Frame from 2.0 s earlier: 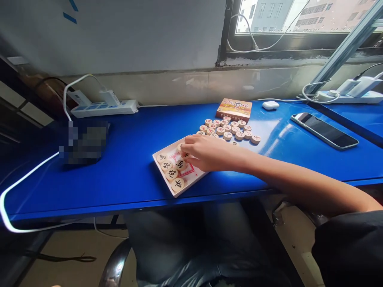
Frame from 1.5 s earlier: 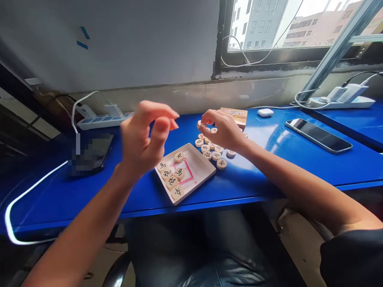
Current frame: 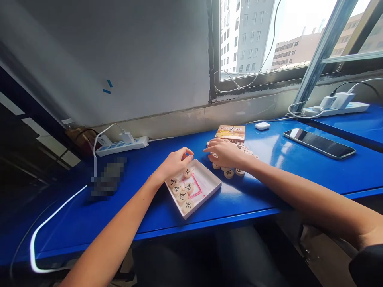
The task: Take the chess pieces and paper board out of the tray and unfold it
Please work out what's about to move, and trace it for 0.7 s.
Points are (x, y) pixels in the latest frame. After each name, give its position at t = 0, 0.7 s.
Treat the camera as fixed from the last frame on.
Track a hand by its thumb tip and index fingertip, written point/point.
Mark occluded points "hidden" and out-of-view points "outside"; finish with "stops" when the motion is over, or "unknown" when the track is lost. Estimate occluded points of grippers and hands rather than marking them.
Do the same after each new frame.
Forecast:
round wooden chess piece, black character: (187, 172) (193, 156)
right hand: (209, 155)/(205, 155) (198, 159)/(192, 160)

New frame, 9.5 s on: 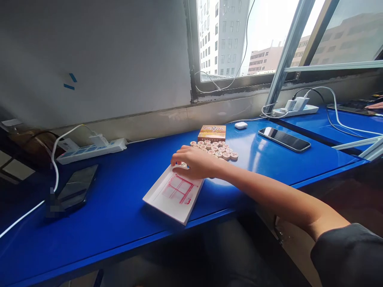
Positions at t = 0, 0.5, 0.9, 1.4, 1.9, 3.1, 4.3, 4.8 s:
paper chess board with red grid: (179, 188) (181, 189) (188, 143) (182, 140) (182, 147) (182, 143) (185, 159) (179, 148)
right hand: (175, 171)/(174, 170) (175, 185)/(162, 182) (192, 135)/(188, 126) (187, 131)/(185, 136) (189, 141)/(184, 138) (191, 133)/(192, 138) (184, 145)/(184, 149) (187, 137)/(190, 141)

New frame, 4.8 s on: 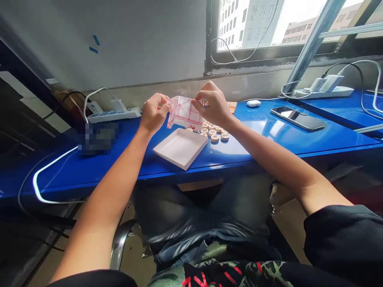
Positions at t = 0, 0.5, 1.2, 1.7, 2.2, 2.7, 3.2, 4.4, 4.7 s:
paper chess board with red grid: (185, 112) (182, 117) (189, 123) (192, 115) (190, 120) (185, 109) (194, 106) (162, 120) (167, 121)
left hand: (171, 107)/(170, 110) (158, 96)/(166, 110) (172, 121)/(167, 126) (161, 109)/(158, 115) (170, 120)/(169, 120) (155, 109)/(154, 112) (159, 111)/(156, 114) (150, 104)/(155, 101) (162, 106)/(164, 111)
right hand: (193, 100)/(195, 105) (186, 102)/(188, 109) (212, 101)/(213, 105) (210, 91)/(212, 91) (205, 111)/(207, 108) (217, 108)/(221, 111) (229, 100)/(228, 103) (192, 105)/(202, 113) (189, 117)/(190, 119)

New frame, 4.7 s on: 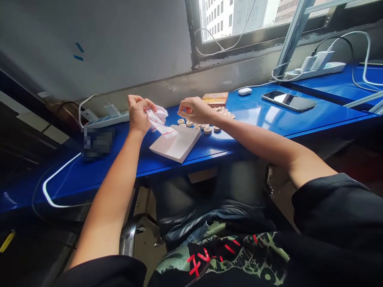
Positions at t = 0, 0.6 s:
paper chess board with red grid: (159, 120) (169, 122)
left hand: (152, 106)/(154, 111) (173, 115)/(166, 116)

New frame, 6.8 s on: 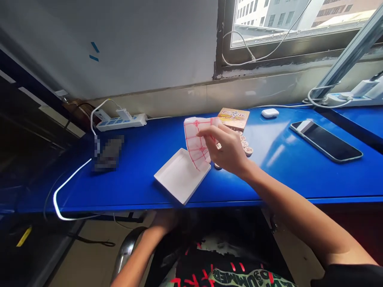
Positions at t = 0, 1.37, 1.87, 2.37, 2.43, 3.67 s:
paper chess board with red grid: (198, 140) (180, 136) (181, 142) (186, 140) (187, 139) (202, 133)
left hand: (186, 213)/(189, 206) (174, 127)/(175, 124) (176, 133)/(176, 128) (187, 135)/(188, 109) (189, 140)/(190, 114) (176, 140)/(173, 139)

